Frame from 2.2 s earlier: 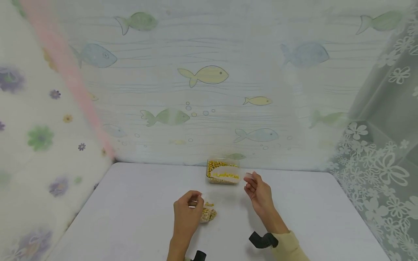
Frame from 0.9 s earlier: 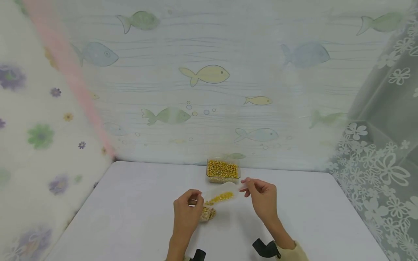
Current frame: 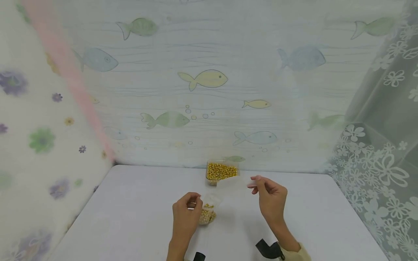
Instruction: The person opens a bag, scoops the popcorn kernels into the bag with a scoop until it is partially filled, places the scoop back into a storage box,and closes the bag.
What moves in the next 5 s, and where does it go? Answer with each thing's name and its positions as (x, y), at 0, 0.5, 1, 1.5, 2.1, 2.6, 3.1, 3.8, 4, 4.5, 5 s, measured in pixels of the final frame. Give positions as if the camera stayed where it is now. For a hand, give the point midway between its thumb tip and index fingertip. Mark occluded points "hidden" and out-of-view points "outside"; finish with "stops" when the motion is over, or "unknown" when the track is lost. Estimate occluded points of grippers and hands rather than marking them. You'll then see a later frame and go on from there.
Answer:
translucent plastic scoop: (234, 183) (239, 177) (239, 174) (235, 173) (230, 173) (232, 171) (230, 171) (229, 174) (229, 175) (230, 179) (229, 187)
right hand: (253, 178) (255, 174) (250, 171) (242, 169) (242, 171) (246, 170) (246, 174) (247, 177) (247, 177) (249, 180) (247, 183)

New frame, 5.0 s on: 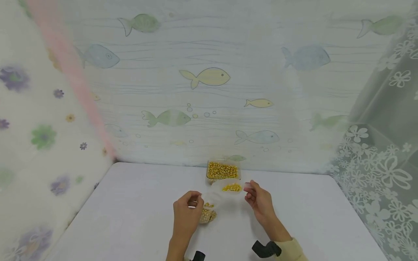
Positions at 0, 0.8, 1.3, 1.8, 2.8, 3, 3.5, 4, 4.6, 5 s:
translucent plastic scoop: (229, 186) (221, 196) (217, 197) (223, 186) (236, 173) (236, 173) (233, 173) stops
right hand: (247, 182) (238, 185) (229, 188) (237, 177) (239, 172) (237, 171) (240, 169) (243, 172) (243, 173) (246, 174)

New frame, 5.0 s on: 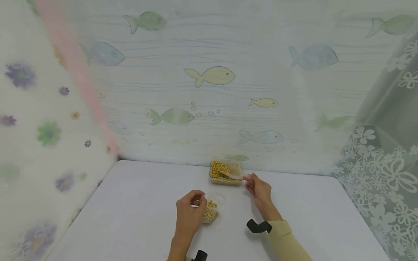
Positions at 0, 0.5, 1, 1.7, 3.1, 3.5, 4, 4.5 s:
translucent plastic scoop: (234, 172) (233, 171) (232, 172) (231, 176) (227, 195) (228, 196) (229, 195) (242, 177)
right hand: (248, 174) (250, 174) (251, 175) (252, 179) (247, 184) (244, 186) (245, 186) (260, 172)

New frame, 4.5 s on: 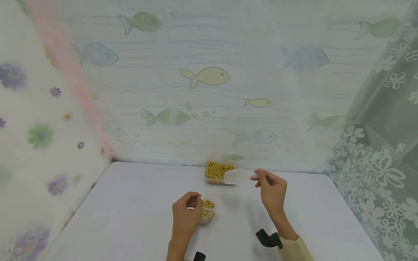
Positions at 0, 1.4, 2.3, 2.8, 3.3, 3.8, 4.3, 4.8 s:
translucent plastic scoop: (238, 176) (229, 172) (228, 169) (229, 169) (228, 170) (228, 173) (229, 180) (227, 186)
right hand: (255, 171) (240, 170) (241, 172) (244, 172) (246, 175) (247, 176) (246, 179) (243, 180)

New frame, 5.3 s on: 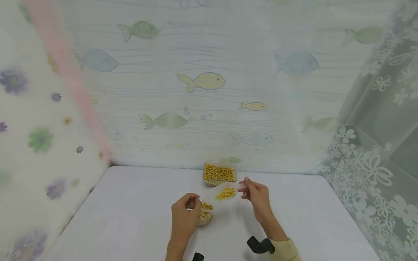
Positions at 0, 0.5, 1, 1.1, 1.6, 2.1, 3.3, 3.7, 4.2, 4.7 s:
translucent plastic scoop: (223, 193) (219, 196) (219, 196) (219, 195) (230, 179) (235, 170) (226, 174) (226, 172) stops
right hand: (240, 181) (232, 182) (231, 182) (232, 181) (247, 172) (242, 165) (237, 172) stops

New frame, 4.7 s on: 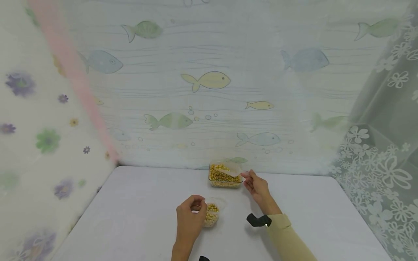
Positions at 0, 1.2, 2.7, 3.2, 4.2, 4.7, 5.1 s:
translucent plastic scoop: (231, 170) (230, 171) (230, 182) (230, 187) (228, 192) (231, 186) (237, 175)
right hand: (246, 171) (248, 170) (246, 172) (246, 175) (243, 176) (252, 172) (258, 168)

